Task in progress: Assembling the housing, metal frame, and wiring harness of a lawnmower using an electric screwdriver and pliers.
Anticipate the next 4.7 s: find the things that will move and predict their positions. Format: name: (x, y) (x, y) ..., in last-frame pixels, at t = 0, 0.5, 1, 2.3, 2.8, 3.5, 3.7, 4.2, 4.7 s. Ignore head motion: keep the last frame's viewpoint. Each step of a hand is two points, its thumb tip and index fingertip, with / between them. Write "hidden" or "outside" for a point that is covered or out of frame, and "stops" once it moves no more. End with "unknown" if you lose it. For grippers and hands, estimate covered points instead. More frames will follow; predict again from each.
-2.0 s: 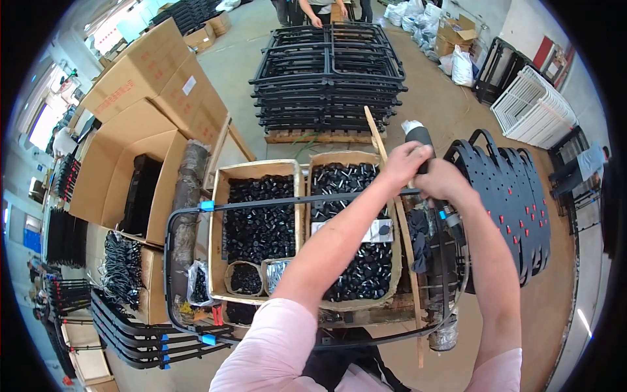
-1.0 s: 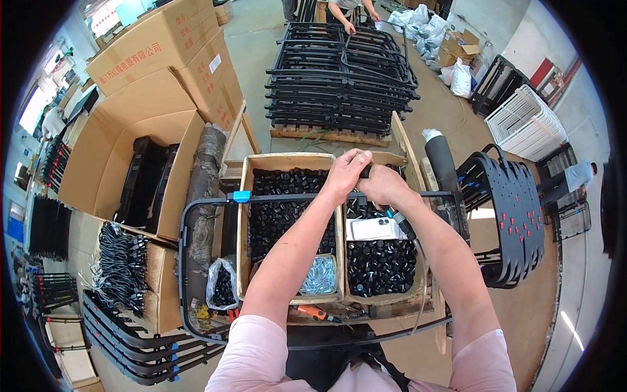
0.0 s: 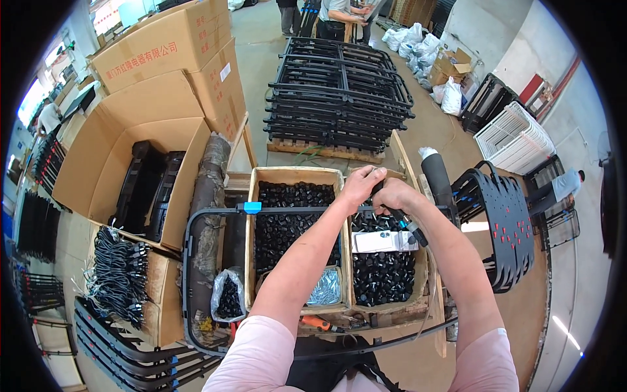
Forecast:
black pneumatic drill driver: (384, 198) (408, 280) (393, 359) (387, 360) (397, 363) (257, 274) (257, 264) (257, 261) (256, 258)
left hand: (383, 171)/(385, 177) (411, 252)/(411, 257) (400, 346)/(399, 344) (392, 349)/(393, 347) (404, 360)/(400, 355) (256, 255)/(249, 263) (254, 246)/(248, 252) (254, 243)/(247, 250) (255, 241)/(245, 248)
right hand: (377, 205)/(377, 206) (401, 285)/(410, 285) (388, 368)/(395, 359) (380, 367)/(383, 359) (383, 375)/(393, 354) (265, 292)/(264, 266) (262, 282)/(263, 256) (260, 280)/(263, 253) (255, 277)/(263, 244)

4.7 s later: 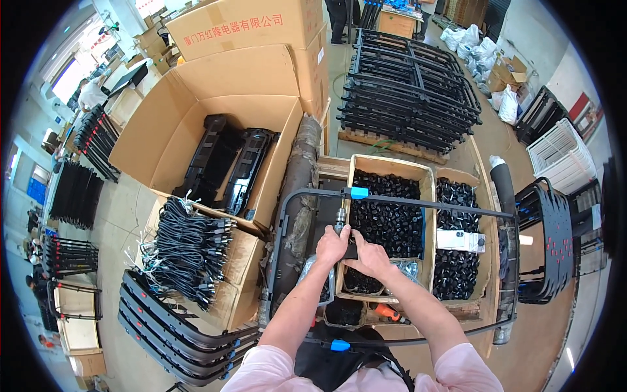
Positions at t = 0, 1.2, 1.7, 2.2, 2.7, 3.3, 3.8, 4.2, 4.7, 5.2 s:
black pneumatic drill driver: (347, 244) (343, 244) (358, 245) (357, 242) (358, 238) (359, 234) (359, 235) (359, 240) (359, 288) (331, 372)
left hand: (349, 227)/(333, 233) (349, 231)/(329, 234) (362, 236)/(343, 237) (362, 232)/(343, 233) (363, 229)/(343, 229) (364, 225)/(344, 225) (366, 229)/(346, 228) (366, 233)/(346, 232) (369, 279)/(358, 279) (337, 370)/(333, 369)
right hand: (345, 263)/(357, 231) (346, 266)/(350, 247) (361, 268)/(368, 246) (362, 266)/(369, 243) (361, 263)/(369, 235) (362, 258)/(364, 238) (364, 262)/(366, 244) (363, 266)/(366, 247) (366, 317)/(370, 293) (340, 391)/(343, 373)

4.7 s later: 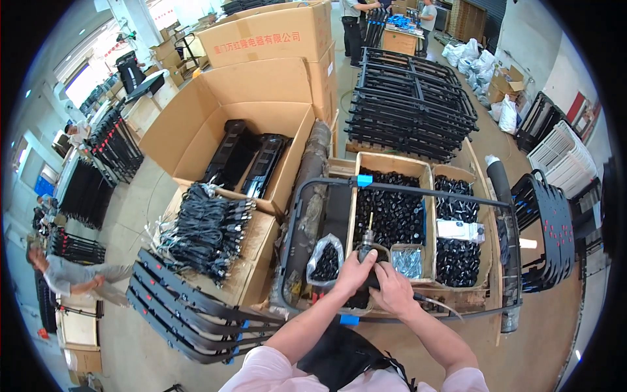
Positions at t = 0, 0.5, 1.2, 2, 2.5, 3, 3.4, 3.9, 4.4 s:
black pneumatic drill driver: (369, 263) (340, 351) (327, 344) (326, 340) (326, 336) (325, 337) (325, 340) (336, 341) (339, 340)
left hand: (378, 253)/(367, 257) (347, 350)/(343, 352) (334, 338)/(328, 342) (333, 336)/(328, 340) (334, 331)/(323, 331) (333, 333)/(325, 332) (332, 337)/(326, 339) (344, 338)/(338, 342) (347, 335)/(340, 338)
right hand: (376, 291)/(380, 264) (349, 377)/(353, 356) (333, 369)/(342, 348) (332, 368)/(342, 347) (333, 365)/(343, 341) (333, 366)/(337, 353) (333, 369)/(338, 355) (343, 369)/(353, 352) (344, 367)/(355, 345)

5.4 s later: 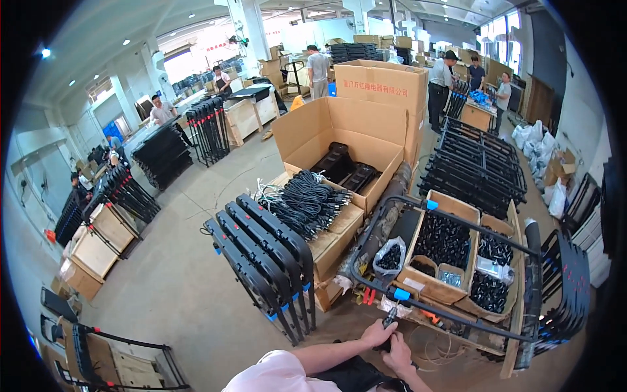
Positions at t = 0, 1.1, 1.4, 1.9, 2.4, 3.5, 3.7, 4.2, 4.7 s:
black pneumatic drill driver: (387, 327) (452, 356) (477, 347) (484, 340) stops
black threaded knob: hidden hidden hidden hidden (516, 266) (539, 252) stops
left hand: (395, 324)/(384, 326) (447, 339)/(445, 338) (478, 303)/(476, 301) (467, 304)/(466, 296) (512, 272)/(509, 271) (533, 254)/(536, 252) (529, 253)/(533, 252) (534, 254)/(533, 254) (534, 257)/(535, 255)
right hand: (382, 352)/(390, 335) (445, 366)/(459, 360) (471, 354)/(484, 346) (480, 357)/(479, 356) (482, 303)/(481, 303) (527, 342)/(531, 338) (530, 351)/(535, 346) (526, 350)/(529, 345) (528, 344)/(530, 348)

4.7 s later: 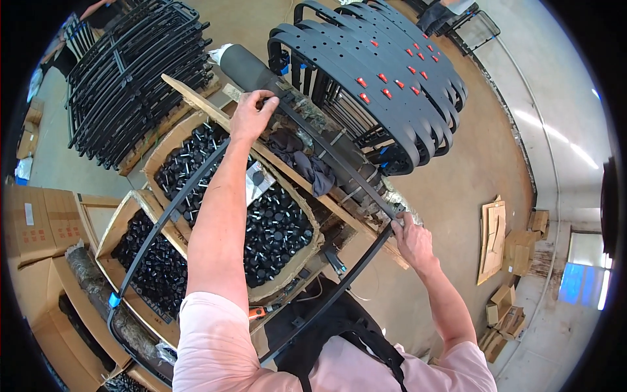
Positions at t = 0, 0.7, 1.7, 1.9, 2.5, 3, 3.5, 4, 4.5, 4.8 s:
black threaded knob: (265, 101) (262, 99) (264, 103) (265, 102) (265, 102) (283, 98) (275, 101) stops
left hand: (270, 101)/(269, 94) (268, 100)/(268, 93) (285, 104)/(256, 86) (216, 94)/(199, 95) (253, 100)/(225, 83) (283, 102)/(262, 101) (301, 136)/(290, 127) (245, 154)/(230, 141) (243, 142)/(236, 139) (233, 154)/(224, 150)
right hand: (394, 227)/(402, 220) (400, 242)/(408, 228) (398, 224)/(412, 232) (397, 222)/(411, 231) (392, 224)/(405, 233) (392, 227)/(407, 224) (397, 226)/(413, 229) (399, 224)/(412, 227) (398, 226)/(414, 227) (397, 224)/(411, 223)

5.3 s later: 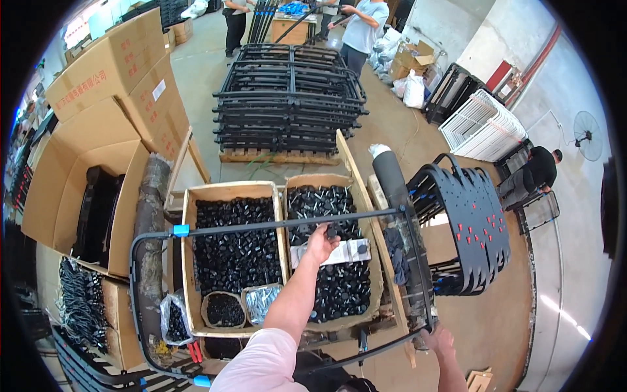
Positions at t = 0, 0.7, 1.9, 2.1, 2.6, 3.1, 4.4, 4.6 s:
handful of black threaded knobs: (331, 233) (331, 288) (298, 348) (301, 350) (303, 352) (302, 351) (296, 344) (302, 345)
left hand: (329, 224)/(332, 222) (330, 275)/(339, 275) (301, 338)/(307, 337) (304, 340)/(310, 339) (305, 341)/(311, 341) (307, 341)/(312, 341) (302, 333)/(307, 332) (307, 337)/(309, 329)
right hand: (429, 326)/(435, 336) (426, 326)/(432, 335) (425, 320)/(424, 330) (424, 320)/(427, 325) (424, 318)/(427, 321) (424, 322)/(427, 324) (423, 321)/(428, 323) (402, 319)/(411, 319)

